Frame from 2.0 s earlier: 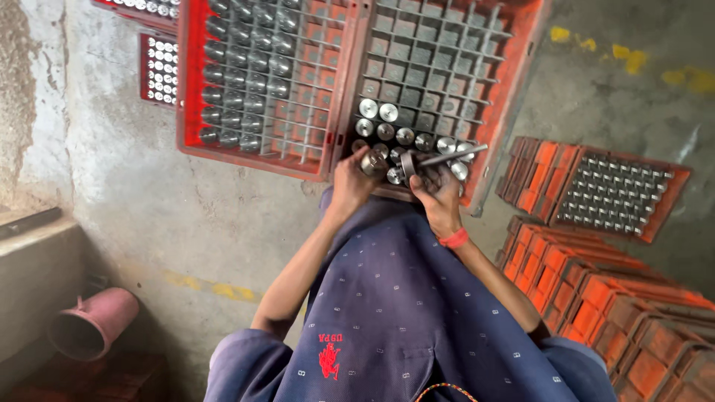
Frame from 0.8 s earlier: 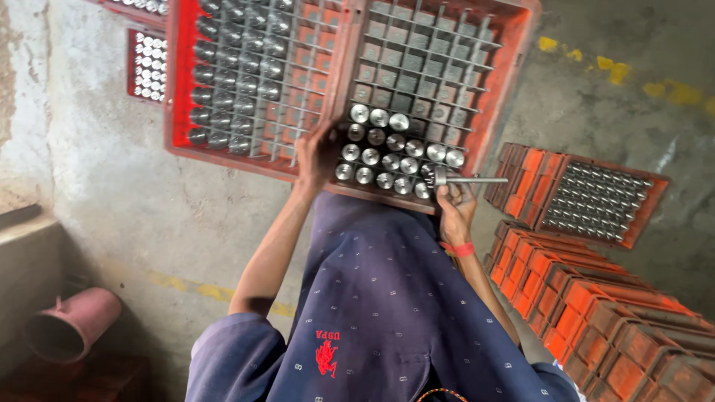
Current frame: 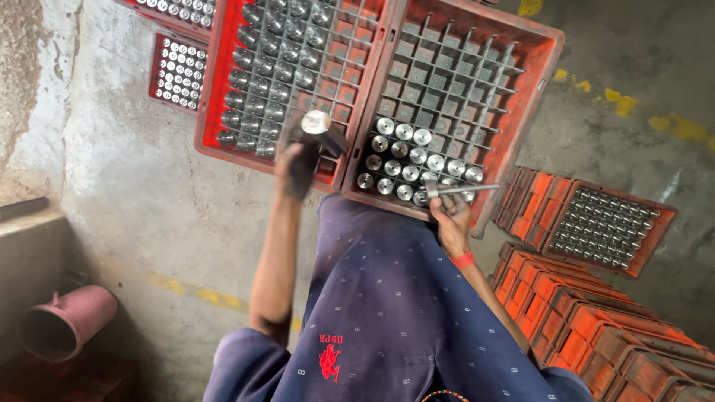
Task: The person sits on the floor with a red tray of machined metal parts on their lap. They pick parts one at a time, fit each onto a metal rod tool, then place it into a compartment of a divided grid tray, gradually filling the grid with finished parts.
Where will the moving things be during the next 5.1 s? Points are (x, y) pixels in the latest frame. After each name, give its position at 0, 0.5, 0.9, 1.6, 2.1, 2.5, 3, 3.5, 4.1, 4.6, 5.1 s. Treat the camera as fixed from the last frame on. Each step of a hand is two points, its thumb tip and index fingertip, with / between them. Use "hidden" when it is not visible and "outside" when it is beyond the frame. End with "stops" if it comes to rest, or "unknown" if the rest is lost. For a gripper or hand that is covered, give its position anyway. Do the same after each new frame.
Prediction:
metal rod tool with pinned round head: (449, 189) (500, 193) (472, 194) (488, 186) (490, 197) (471, 193) (455, 193) (441, 182) (504, 185) (486, 202) (460, 197)
machined steel cylinder: (322, 128) (412, 180) (414, 205) (434, 190) (442, 145) stops
machined steel cylinder: (305, 79) (305, 79) (305, 79) (305, 79) (305, 79) (305, 79) (289, 98) (403, 198) (443, 170) (462, 151) (462, 151)
left hand: (299, 152)/(302, 117) (430, 196)/(420, 161) (423, 216)/(413, 192) (437, 202)/(429, 173) (400, 157)/(407, 143) (312, 85)/(292, 61) (287, 108)/(273, 79) (402, 208)/(400, 193) (437, 185)/(440, 154) (378, 132)/(388, 117) (322, 64)/(301, 48)
right hand: (432, 198)/(437, 186) (480, 202)/(486, 190) (454, 206)/(460, 194) (468, 200)/(474, 186) (470, 204)/(479, 194) (452, 199)/(457, 188) (437, 200)/(442, 187) (423, 201)/(427, 181) (482, 193)/(492, 181) (466, 209)/(476, 197) (443, 206)/(454, 192)

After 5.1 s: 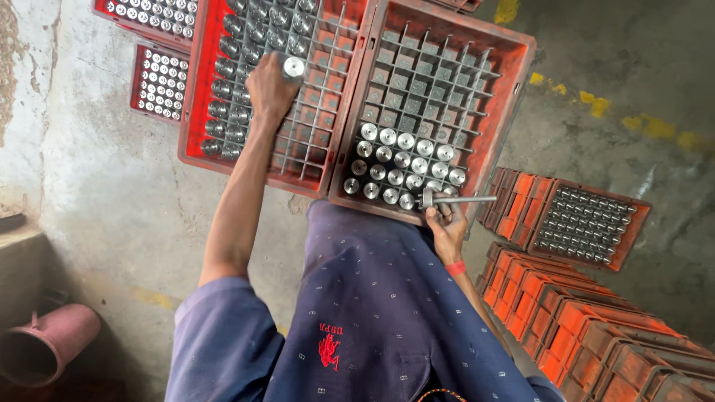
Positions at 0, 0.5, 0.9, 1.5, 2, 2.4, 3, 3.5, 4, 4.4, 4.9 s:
metal rod tool with pinned round head: (446, 199) (426, 187) (432, 200) (518, 189) (483, 204) (460, 205) (425, 185) (434, 198) (478, 191) (468, 202) (454, 202)
machined steel cylinder: (293, 68) (347, 167) (400, 208) (460, 159) stops
machined steel cylinder: (297, 45) (297, 45) (297, 45) (297, 45) (298, 47) (287, 50) (381, 195) (405, 212) (388, 159) (373, 113) (373, 113)
left hand: (304, 71)/(283, 56) (359, 170)/(364, 160) (397, 220)/(398, 201) (435, 178)/(455, 159) (306, 63)/(283, 30) (307, 50)/(279, 35) (383, 205)/(378, 189) (407, 227)/(401, 207) (353, 118)/(368, 107) (313, 88)/(319, 72) (313, 32)/(294, 5)
right hand: (429, 208)/(439, 194) (408, 203)/(417, 185) (412, 220)/(418, 198) (492, 194)/(508, 181) (463, 207)/(473, 196) (441, 209)/(451, 198) (409, 203)/(415, 184) (418, 222)/(422, 201) (458, 201)/(468, 188) (448, 208)/(457, 195) (436, 209)/(446, 195)

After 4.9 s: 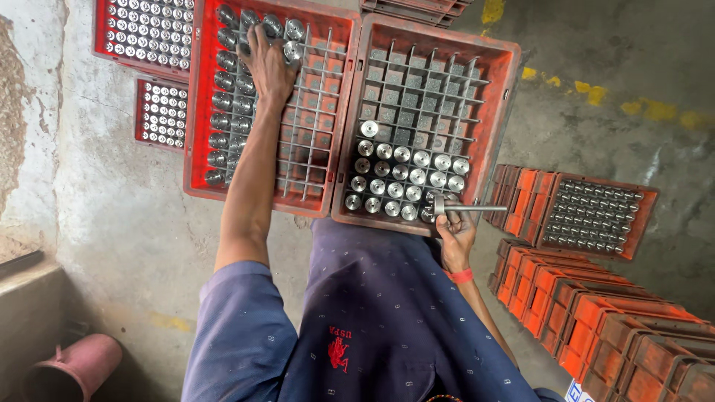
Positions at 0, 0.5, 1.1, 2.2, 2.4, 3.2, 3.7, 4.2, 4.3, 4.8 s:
metal rod tool with pinned round head: (457, 207) (429, 192) (424, 204) (461, 213) (459, 217) (430, 197) (435, 200) (481, 184) (476, 189) (462, 192)
machined steel cylinder: (292, 51) (321, 159) (398, 220) (388, 132) stops
machined steel cylinder: (294, 29) (294, 29) hidden (292, 32) (293, 31) (395, 215) (409, 217) (405, 138) stops
left hand: (305, 55)/(284, 32) (338, 160)/(341, 155) (403, 236)/(395, 222) (298, 42)/(280, 7) (306, 32)/(280, 9) (401, 224)/(396, 205) (413, 229)/(408, 208) (390, 147)/(405, 133) (385, 152)/(395, 139) (256, 186)/(241, 176)
right hand: (440, 215)/(448, 201) (414, 208)/(418, 191) (413, 228)/(412, 206) (442, 217)/(451, 206) (440, 220)/(449, 209) (415, 216)/(418, 195) (423, 223)/(425, 202) (458, 196)/(469, 179) (453, 202)/(463, 185) (445, 202)/(452, 190)

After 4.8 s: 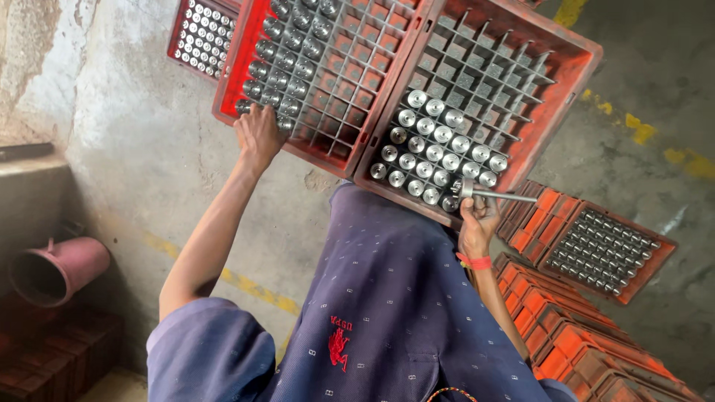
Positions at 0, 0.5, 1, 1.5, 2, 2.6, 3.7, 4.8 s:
metal rod tool with pinned round head: (485, 192) (473, 200) (476, 191) (498, 220) (551, 218) (499, 201) (458, 189) (502, 208)
machined steel cylinder: (284, 125) (269, 126) (436, 192) (470, 232) (469, 130) stops
machined steel cylinder: (263, 118) (263, 118) (263, 118) (263, 118) (263, 118) (259, 114) (418, 194) (487, 137)
left hand: (281, 132)/(268, 117) (263, 134)/(245, 114) (430, 200)/(428, 180) (463, 248)/(456, 226) (435, 136)/(459, 118) (265, 120)/(250, 100) (419, 206)/(418, 184) (318, 127)/(332, 107)
right hand: (465, 198)/(476, 188) (454, 207)/(463, 194) (457, 205)/(464, 188) (481, 238)/(485, 218) (525, 223)/(535, 211) (478, 206)/(487, 195) (434, 203)/(445, 184) (481, 210)/(490, 200)

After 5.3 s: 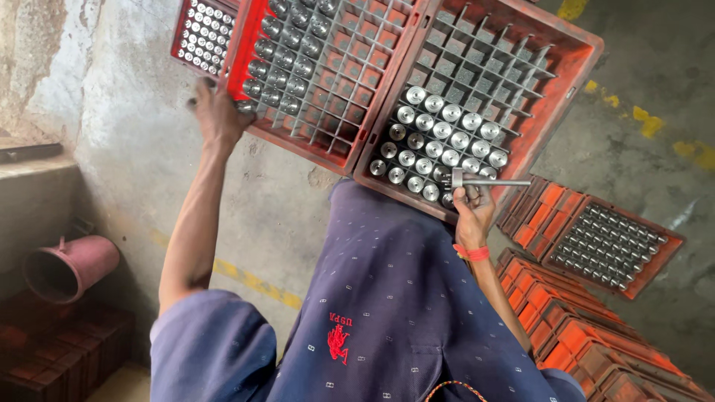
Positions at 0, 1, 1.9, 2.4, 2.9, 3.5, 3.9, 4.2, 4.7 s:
metal rod tool with pinned round head: (476, 181) (481, 186) (496, 193) (529, 198) (500, 191) (475, 180) (464, 175) (467, 184) (520, 183)
machined steel cylinder: (242, 106) (422, 176) (460, 199) (507, 140) stops
machined steel cylinder: (290, 105) (290, 105) (290, 105) (290, 105) (288, 105) (282, 105) (374, 136) (432, 191) (417, 139)
left hand: (262, 114)/(232, 96) (431, 189)/(425, 177) (452, 214)/(455, 187) (454, 161)/(471, 145) (290, 109)/(276, 86) (291, 115)/(271, 90) (383, 135)/(390, 135) (431, 203)/(430, 181) (402, 155)/(409, 123)
right hand: (457, 189)/(466, 177) (457, 197)/(467, 182) (475, 209)/(486, 191) (504, 203)/(519, 190) (479, 195)/(488, 185) (455, 189)/(463, 177) (442, 189)/(453, 170) (444, 199)/(454, 180) (494, 185)/(507, 178)

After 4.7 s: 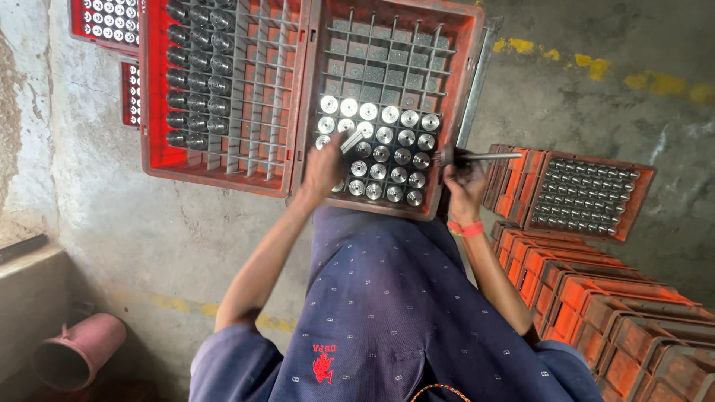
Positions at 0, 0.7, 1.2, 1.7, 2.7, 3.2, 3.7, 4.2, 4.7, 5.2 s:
metal rod tool with pinned round head: (468, 156) (445, 179) (426, 174) (405, 157) (447, 164) (416, 177) (416, 169) (479, 148) (451, 168) (413, 155)
machined steel cylinder: (350, 142) (330, 81) stops
machined steel cylinder: (197, 141) (200, 136) (177, 149) (360, 175) (369, 166) (378, 190) (385, 189) (351, 100) (350, 84) (350, 84)
left hand: (348, 160)/(346, 128) (218, 139)/(202, 118) (191, 160)/(166, 147) (365, 183)/(359, 168) (385, 182)/(379, 165) (384, 204)/(383, 176) (388, 205)/(384, 182) (354, 112)/(345, 87) (278, 124)/(276, 110) (200, 134)/(178, 123)
right hand: (445, 166)/(455, 155) (427, 186)/(433, 177) (411, 185)/(419, 170) (387, 176)/(392, 162) (427, 180)/(435, 165) (396, 198)/(401, 174) (401, 192)/(404, 172) (455, 161)/(463, 146) (433, 178)/(439, 167) (398, 167)/(403, 154)

